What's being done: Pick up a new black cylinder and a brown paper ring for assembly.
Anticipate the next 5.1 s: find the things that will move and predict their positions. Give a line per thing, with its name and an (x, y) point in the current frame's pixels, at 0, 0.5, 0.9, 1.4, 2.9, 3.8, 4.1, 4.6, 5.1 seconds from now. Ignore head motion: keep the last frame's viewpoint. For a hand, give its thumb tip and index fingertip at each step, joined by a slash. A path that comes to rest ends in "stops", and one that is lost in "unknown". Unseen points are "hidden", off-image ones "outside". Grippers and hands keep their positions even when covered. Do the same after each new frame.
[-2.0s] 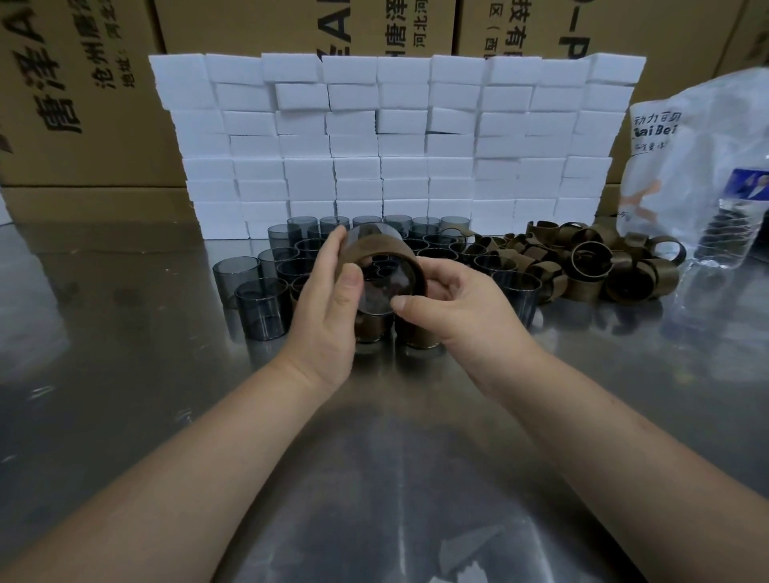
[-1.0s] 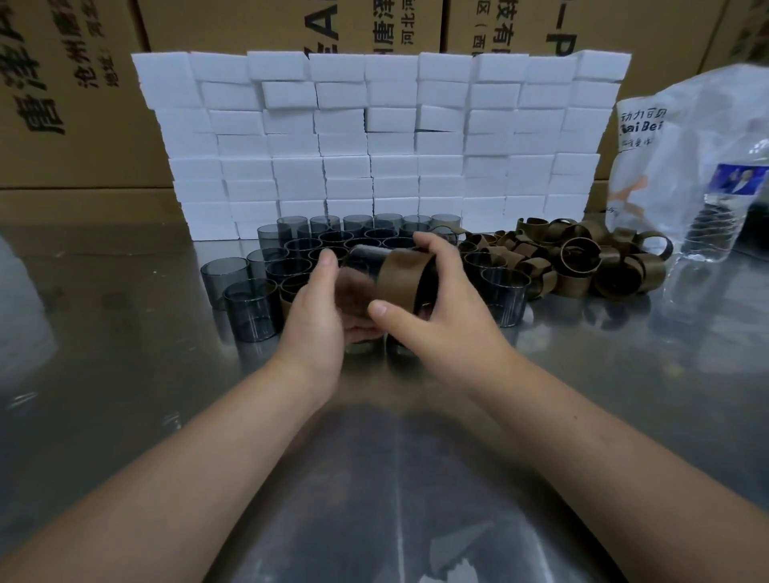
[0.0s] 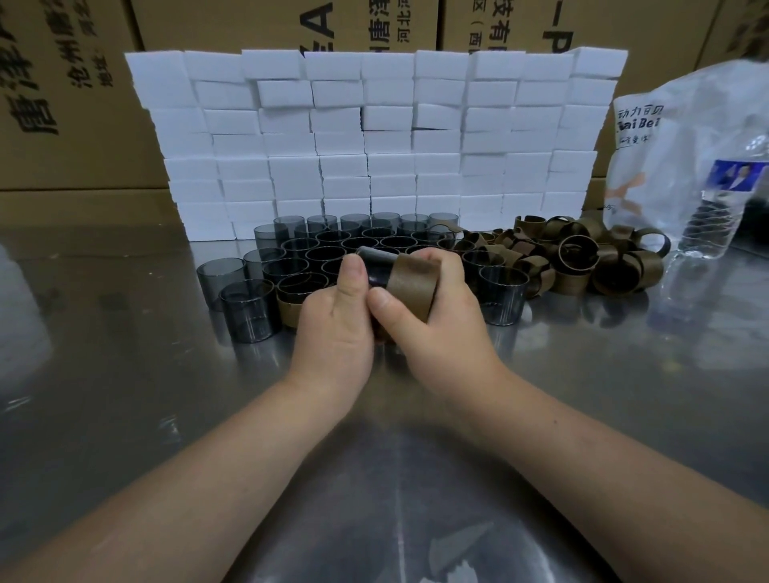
smoky black glass cylinder: (390, 281) (365, 292) (392, 308) (400, 306) (400, 330) (398, 334) (398, 334) (398, 335) (419, 313)
brown paper ring: (412, 288) (371, 300) (392, 301) (400, 295) (400, 321) (398, 323) (398, 324) (398, 324) (420, 292)
left hand: (346, 245)/(377, 317) (312, 240)/(347, 288) (324, 238)/(380, 274) (365, 271)/(396, 265) (373, 270)/(388, 304) (364, 267)/(376, 304) (365, 267)/(375, 303) (366, 269)/(374, 305) (400, 279)/(406, 240)
right hand: (359, 299)/(401, 253) (394, 273)/(377, 273) (419, 239)/(376, 268) (428, 241)/(386, 269) (413, 258)/(413, 311) (417, 264)/(417, 318) (416, 263)/(416, 319) (415, 263)/(419, 312) (450, 239)/(433, 288)

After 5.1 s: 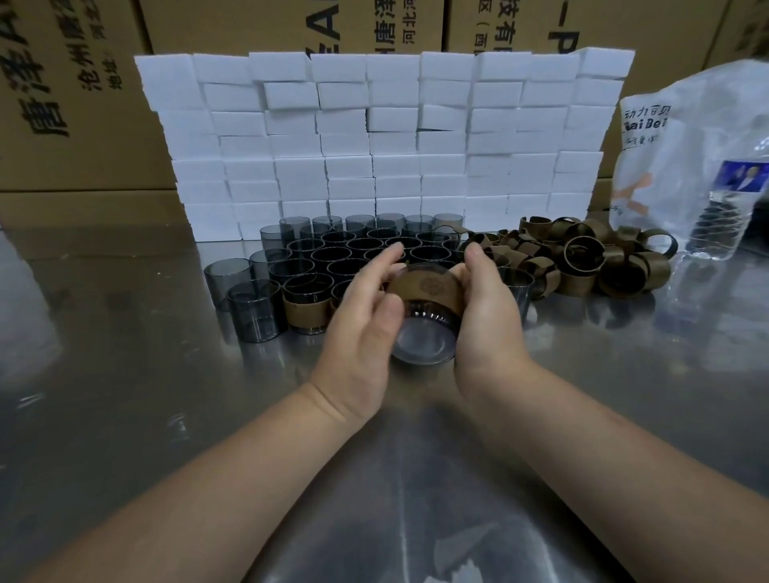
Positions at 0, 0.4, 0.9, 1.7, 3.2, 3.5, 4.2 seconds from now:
smoky black glass cylinder: (424, 314) (419, 320) (418, 319) (408, 312) hidden (380, 308) (380, 294)
brown paper ring: (425, 292) (421, 299) (417, 295) (406, 287) hidden (380, 293) (379, 283)
left hand: (406, 280)/(411, 241) (422, 301)/(419, 254) (404, 291)/(413, 252) (410, 286)/(413, 264) unknown
right hand: (454, 240)/(438, 288) (449, 249)/(423, 298) (447, 243)/(415, 292) (443, 259)/(397, 254) unknown

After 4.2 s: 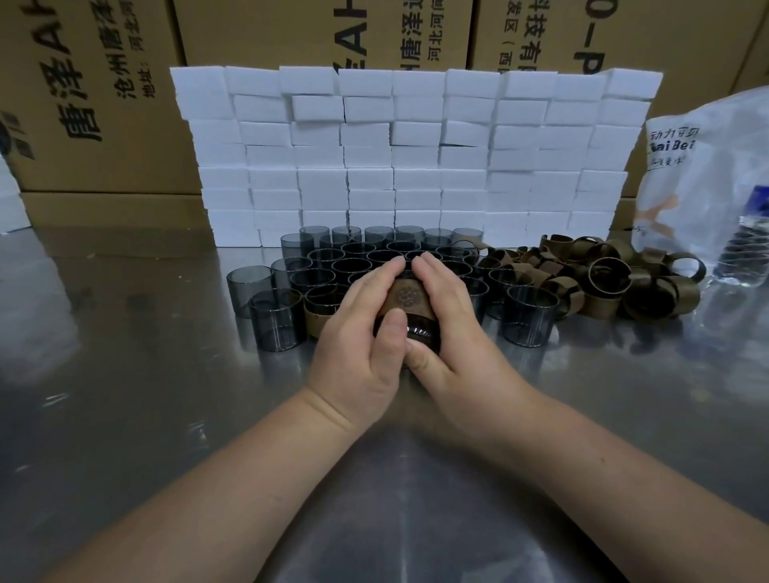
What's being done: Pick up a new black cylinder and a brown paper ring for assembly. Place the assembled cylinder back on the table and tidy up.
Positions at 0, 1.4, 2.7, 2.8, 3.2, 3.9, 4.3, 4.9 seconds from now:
smoky black glass cylinder: (410, 310) (511, 267) (488, 327) (488, 326) (486, 324) (490, 325) stops
brown paper ring: (408, 299) (503, 274) (483, 339) (483, 339) (485, 339) (491, 338) stops
smoky black glass cylinder: (279, 320) (279, 320) (276, 314) (273, 310) (262, 292) (361, 297) (357, 307) (365, 316)
left hand: (398, 302)/(402, 253) (396, 316)/(386, 264) (312, 326)/(292, 300) (302, 325)/(293, 304) (279, 285)/(275, 281) (337, 283)/(337, 273) (330, 284)/(336, 296) (335, 289)/(343, 300)
right hand: (386, 339)/(405, 256) (492, 280)/(520, 273) (474, 323)/(481, 317) (475, 317)/(483, 301) (463, 321)/(480, 284) (432, 325)/(458, 283) (585, 317)/(596, 275) (561, 327)/(559, 281)

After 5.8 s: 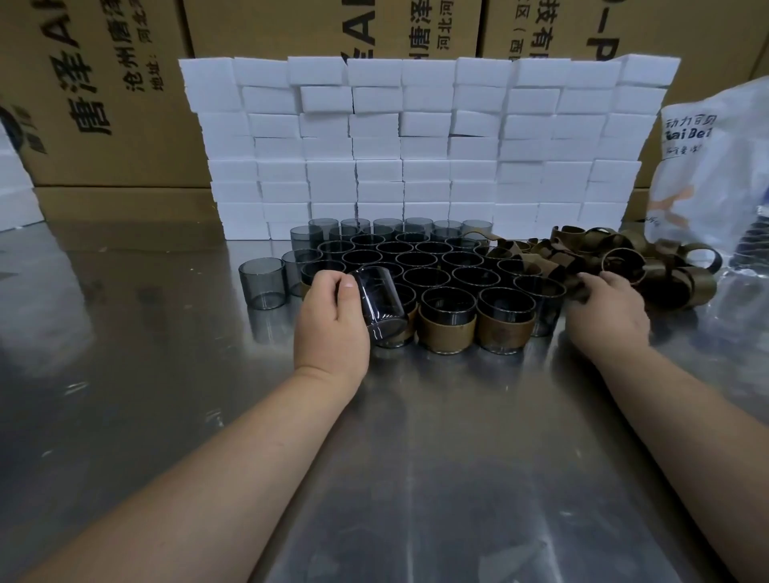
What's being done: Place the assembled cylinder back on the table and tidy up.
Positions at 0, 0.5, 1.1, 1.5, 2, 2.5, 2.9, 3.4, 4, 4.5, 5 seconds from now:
smoky black glass cylinder: (377, 303) (374, 294) (394, 293) (401, 293) (431, 284) (424, 276) (412, 269) (420, 269) (432, 268) (430, 274) (423, 283)
brown paper ring: (579, 288) (620, 262) (477, 300) (467, 316) (459, 309) (435, 294) (414, 277) (417, 274) (425, 273) (429, 268) (425, 274)
left hand: (346, 279)/(356, 294) (341, 272)/(347, 290) (390, 279)/(364, 267) (385, 260)/(375, 257) (471, 318)/(415, 243) (408, 301)/(393, 242) (388, 296)/(380, 236) (386, 288)/(385, 241) (396, 276)/(397, 249) (402, 271)/(406, 258) (402, 270)/(397, 239)
right hand: (581, 302)/(587, 270) (632, 259)/(629, 232) (469, 280)/(480, 263) (464, 297)/(440, 280) (465, 311)/(429, 271) (419, 320)/(432, 230) (409, 325)/(430, 238) (411, 326)/(444, 231) (440, 321)/(453, 235) (433, 309)/(445, 240) (437, 319)/(441, 253)

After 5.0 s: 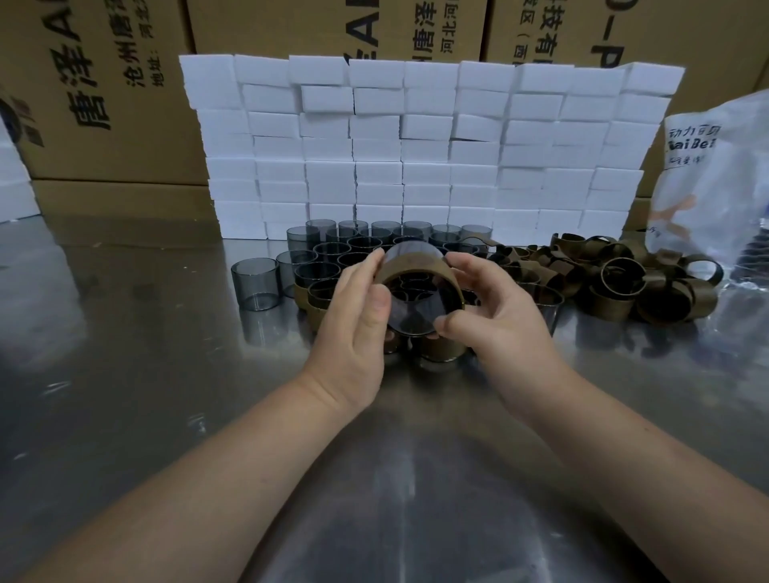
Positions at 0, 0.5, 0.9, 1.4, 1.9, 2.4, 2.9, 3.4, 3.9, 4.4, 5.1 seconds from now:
smoky black glass cylinder: (416, 288) (431, 299) (435, 302) (434, 302) (419, 303) (415, 307) (415, 314) (415, 316) stops
brown paper ring: (418, 279) (432, 295) (436, 297) (435, 293) (420, 312) (416, 313) stops
left hand: (393, 275)/(391, 243) (405, 270)/(433, 286) (409, 273)/(437, 286) (407, 283)/(430, 271) (423, 305)/(410, 249) (411, 300)/(408, 280) (409, 300)/(406, 297) (408, 298)/(396, 308) (407, 297)/(395, 312) (405, 295)/(391, 313) (402, 295)/(385, 314)
right hand: (429, 326)/(435, 258) (460, 278)/(426, 275) (459, 278)/(424, 283) (457, 285)/(434, 280) (426, 329)/(428, 247) (423, 331)/(417, 261) (423, 330)/(417, 269) (420, 328)/(410, 274) (418, 331)/(412, 278) (417, 331)/(410, 282) (413, 330)/(406, 282)

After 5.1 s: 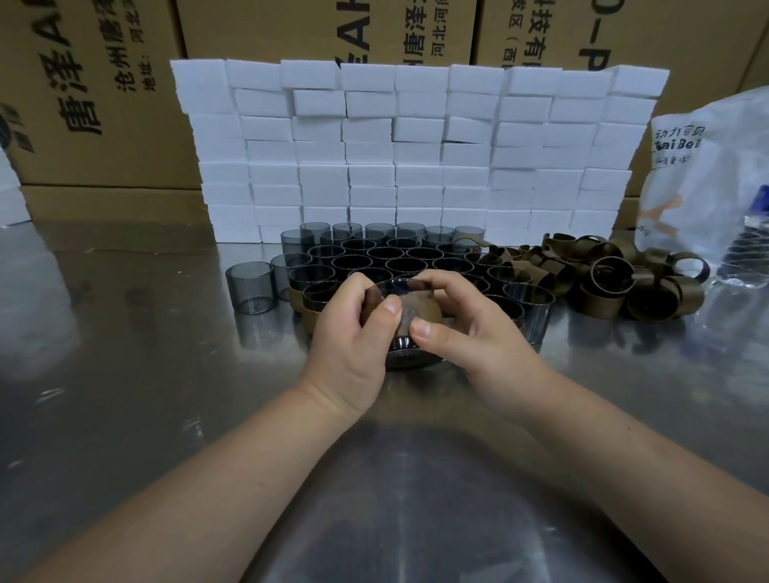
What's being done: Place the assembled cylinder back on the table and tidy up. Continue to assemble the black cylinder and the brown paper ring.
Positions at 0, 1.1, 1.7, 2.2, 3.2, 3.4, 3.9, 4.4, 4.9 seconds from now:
smoky black glass cylinder: (405, 322) (415, 328) (434, 359) (435, 352) (427, 342) stops
brown paper ring: (407, 315) (420, 339) (437, 375) (437, 368) (432, 359) stops
left hand: (396, 296)/(379, 316) (421, 320)/(387, 328) (444, 372)/(422, 358) (441, 361)/(418, 310) (416, 336)/(409, 305) stops
right hand: (406, 331)/(399, 284) (460, 301)/(450, 291) (467, 313)/(441, 299) (474, 306)/(453, 289) (551, 307)/(556, 259) (546, 309)/(542, 265) (558, 307)/(561, 265) (549, 306)/(566, 300) (558, 275)/(553, 270)

